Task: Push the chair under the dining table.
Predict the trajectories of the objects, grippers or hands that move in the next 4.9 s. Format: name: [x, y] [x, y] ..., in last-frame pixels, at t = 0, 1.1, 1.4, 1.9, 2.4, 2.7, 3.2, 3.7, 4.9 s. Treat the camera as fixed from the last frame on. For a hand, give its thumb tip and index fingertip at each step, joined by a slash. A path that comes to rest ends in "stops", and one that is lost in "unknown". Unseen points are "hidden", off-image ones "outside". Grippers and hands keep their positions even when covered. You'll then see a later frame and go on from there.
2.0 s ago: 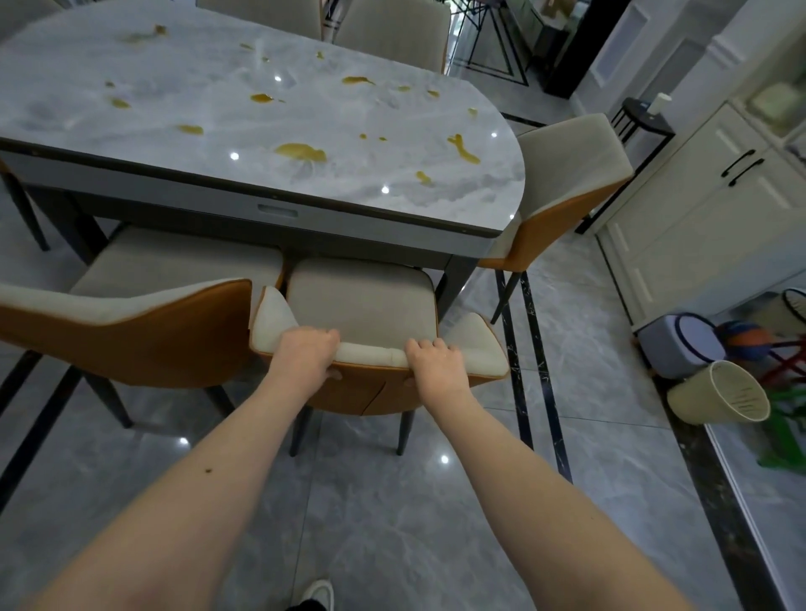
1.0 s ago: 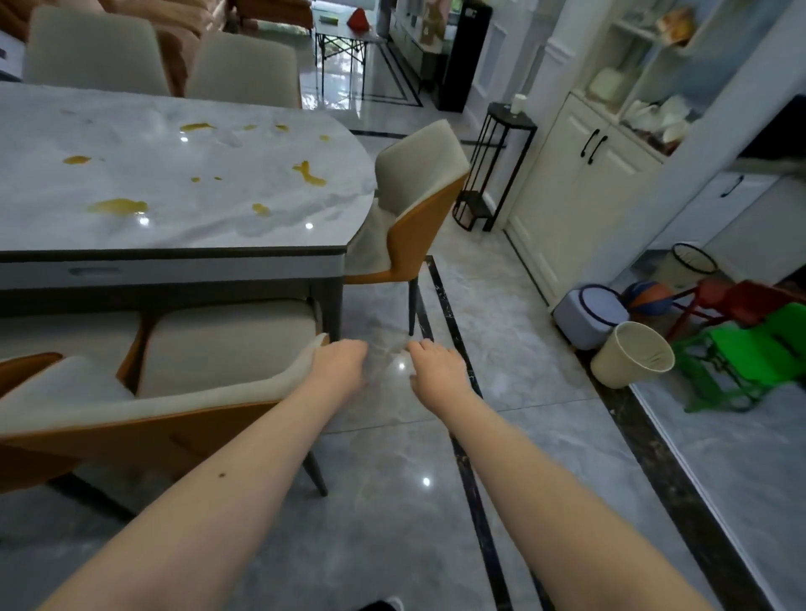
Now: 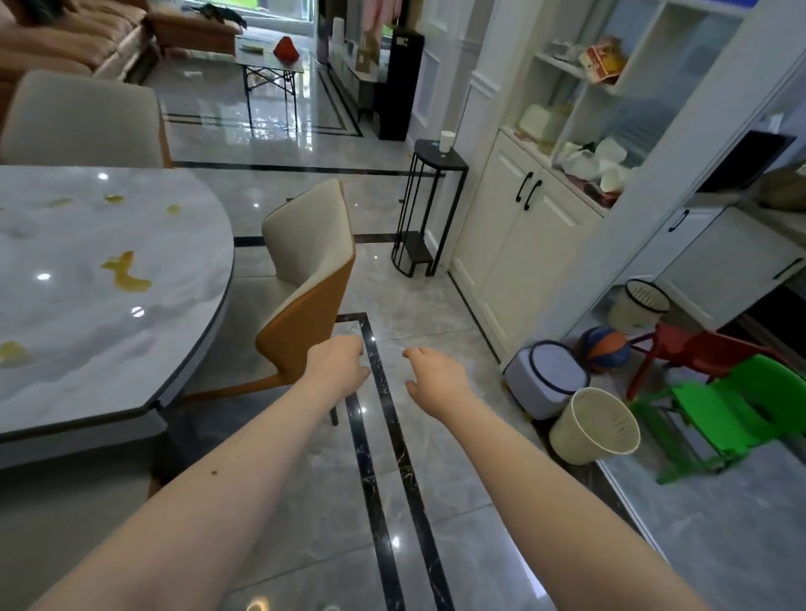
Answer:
grey and orange dining chair: [296, 296] [316, 263] [306, 268] [300, 275] [297, 275] [297, 273] [298, 277] [293, 274] [289, 275]
left hand: [370, 361]/[363, 351] [357, 227]/[338, 227] [354, 230]/[334, 235] [351, 234]/[332, 239] [348, 232]/[333, 233] [343, 230]/[332, 233] [344, 230]/[335, 233] [336, 226]/[327, 229] [336, 234]/[323, 234]
right hand: [405, 371]/[405, 349] [367, 215]/[352, 204] [349, 217]/[330, 211] [344, 214]/[330, 215] [344, 206]/[325, 208] [346, 208]/[331, 207] [350, 212]/[332, 210] [339, 207]/[319, 206] [331, 201]/[317, 206]

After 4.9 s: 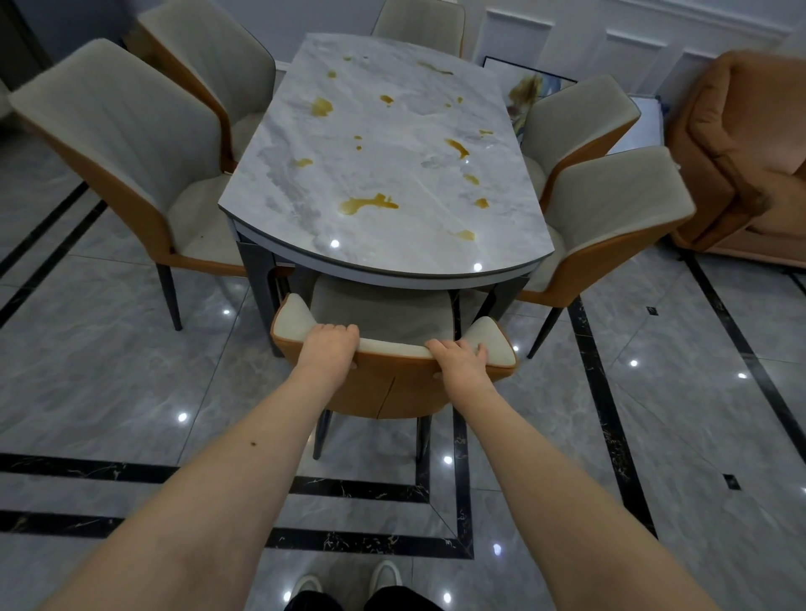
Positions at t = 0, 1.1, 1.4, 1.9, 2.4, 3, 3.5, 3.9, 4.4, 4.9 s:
grey and orange dining chair: [390, 349] [392, 351] [392, 350] [391, 348] [393, 348] [721, 172] stops
left hand: [355, 354]/[351, 332] [355, 355]/[351, 334] [353, 354]/[351, 334] [351, 349]/[350, 331] [351, 360]/[352, 331] [530, 367]/[519, 335] [660, 355]/[646, 336] [690, 294]/[678, 285] [736, 223]/[726, 216] [717, 188]/[706, 175]
right hand: [439, 366]/[425, 341] [438, 370]/[426, 345] [437, 371]/[425, 344] [435, 370]/[423, 340] [436, 373]/[425, 336] [556, 375]/[552, 340] [691, 369]/[687, 340] [716, 309]/[715, 286] [745, 257]/[741, 240] [743, 203]/[733, 186]

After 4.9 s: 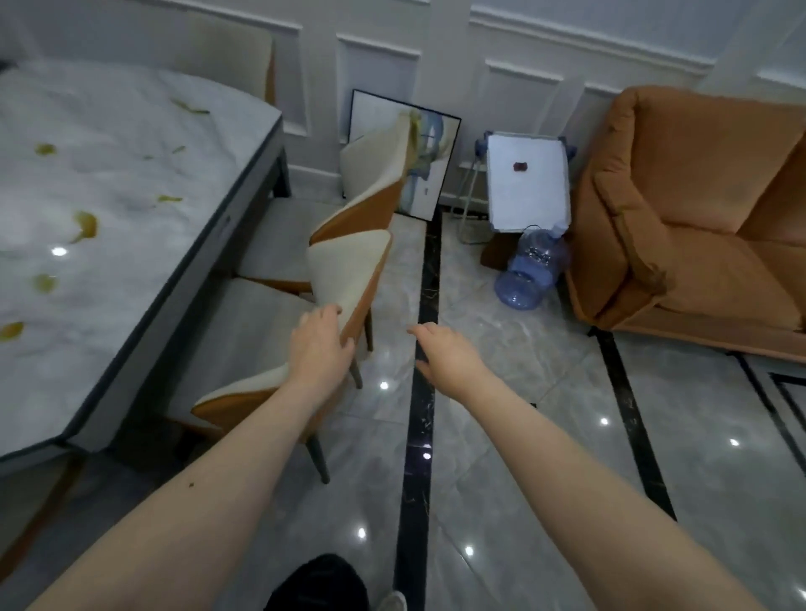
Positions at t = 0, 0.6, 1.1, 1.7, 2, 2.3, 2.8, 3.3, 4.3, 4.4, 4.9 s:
left hand: [351, 333]/[340, 307] [358, 328]/[335, 318] [351, 328]/[321, 332] [346, 323]/[321, 333] [347, 321]/[322, 331] [351, 309]/[326, 319] [364, 313]/[337, 314] [351, 316]/[332, 313] stops
right hand: [413, 355]/[408, 321] [368, 289]/[348, 272] [369, 286]/[342, 276] [364, 280]/[342, 279] [362, 278]/[342, 279] [368, 263]/[342, 266] [368, 260]/[350, 263] [364, 256]/[344, 260] stops

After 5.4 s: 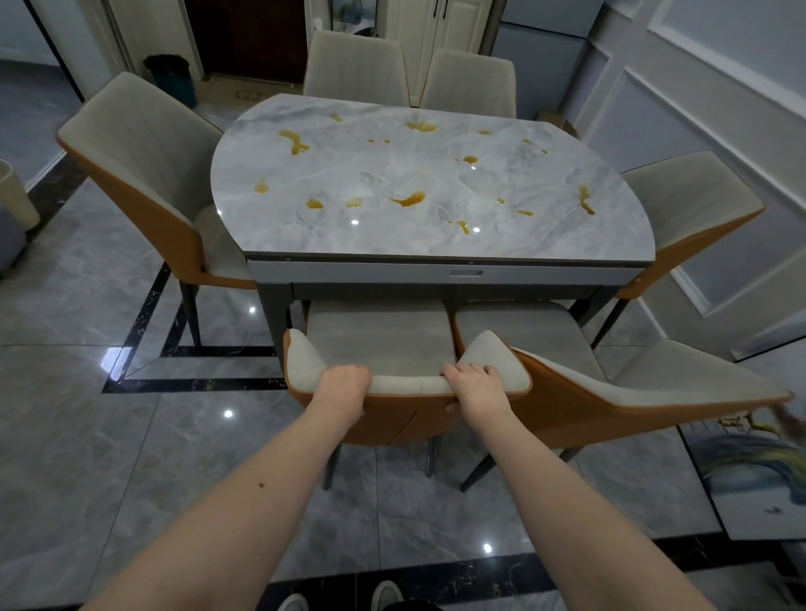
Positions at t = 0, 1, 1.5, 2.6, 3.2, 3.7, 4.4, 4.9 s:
grey and orange dining chair: [401, 380] [358, 378] stops
grey and orange dining chair: [607, 387] [577, 379] [587, 378] [602, 385] [612, 381] [614, 375] [621, 372] [628, 372]
left hand: [358, 407]/[358, 379] [571, 419]/[575, 386] [652, 418]/[647, 391] [651, 415]/[638, 389] [639, 391]/[636, 380] [632, 384]/[630, 369] [628, 382]/[627, 366] [624, 381]/[625, 365]
right hand: [449, 398]/[441, 372] [613, 432]/[613, 386] [689, 421]/[686, 385] [720, 412]/[701, 385] [730, 393]/[707, 379] [722, 385]/[700, 370] [719, 380]/[696, 365] [716, 382]/[697, 366]

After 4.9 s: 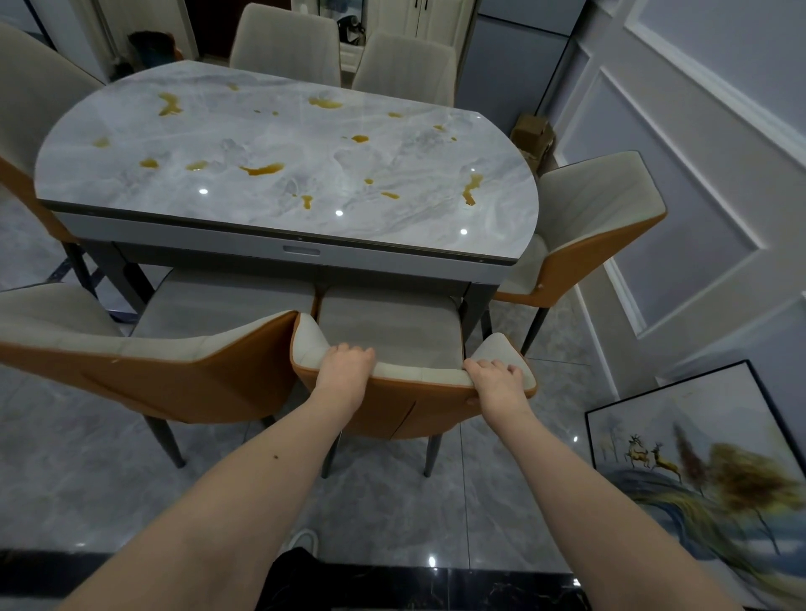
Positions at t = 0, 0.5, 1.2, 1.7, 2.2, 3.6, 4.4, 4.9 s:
grey and orange dining chair: [407, 368] [407, 368] [406, 368] [397, 364] [446, 203] stops
grey and orange dining chair: [587, 227] [587, 227] [587, 227] [587, 227] [587, 227] [603, 210] [571, 223] [567, 227]
left hand: [356, 372]/[368, 355] [355, 374]/[368, 354] [353, 376]/[365, 353] [402, 392]/[415, 363] [550, 377]/[557, 364] [695, 206]/[687, 203] [658, 197]/[628, 201] [654, 197]/[627, 204]
right hand: [476, 387]/[463, 367] [473, 390]/[462, 368] [473, 392]/[462, 368] [502, 405]/[493, 366] [598, 408]/[595, 374] [719, 227]/[711, 209] [648, 188]/[631, 181] [645, 197]/[625, 194]

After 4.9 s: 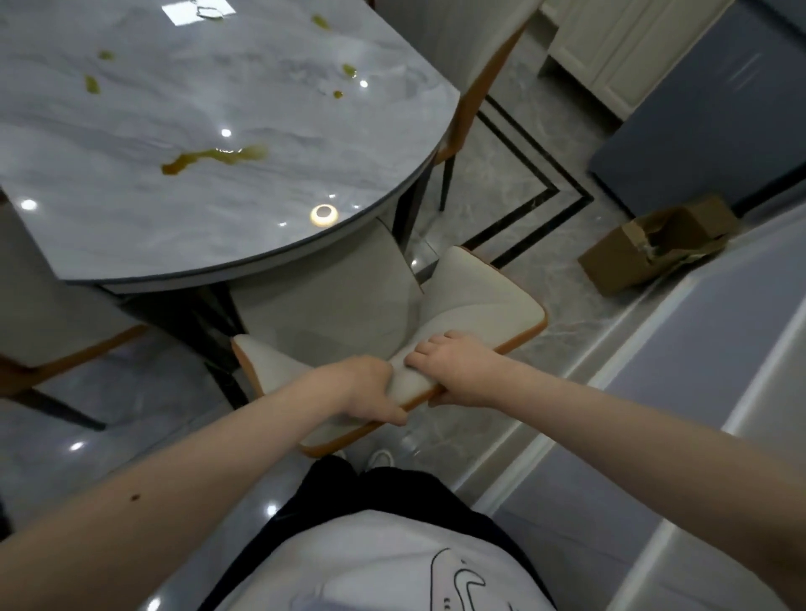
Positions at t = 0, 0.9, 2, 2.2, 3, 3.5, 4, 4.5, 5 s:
grey and orange dining chair: [384, 340] [384, 328] [403, 295] [403, 295] [395, 294] [394, 292] [396, 295] [288, 338] [288, 338]
left hand: [408, 413]/[386, 381] [412, 409]/[391, 368] [431, 367]/[415, 313] [424, 365]/[417, 312] [406, 367]/[408, 313] [410, 359]/[407, 309] [428, 358]/[417, 318] [531, 230]/[521, 206] [633, 127]/[621, 112]
right hand: [424, 400]/[407, 361] [456, 369]/[415, 347] [481, 319]/[442, 297] [486, 313]/[450, 290] [475, 312]/[444, 292] [475, 309]/[443, 289] [483, 306]/[449, 283] [569, 208]/[545, 190] [660, 111]/[643, 94]

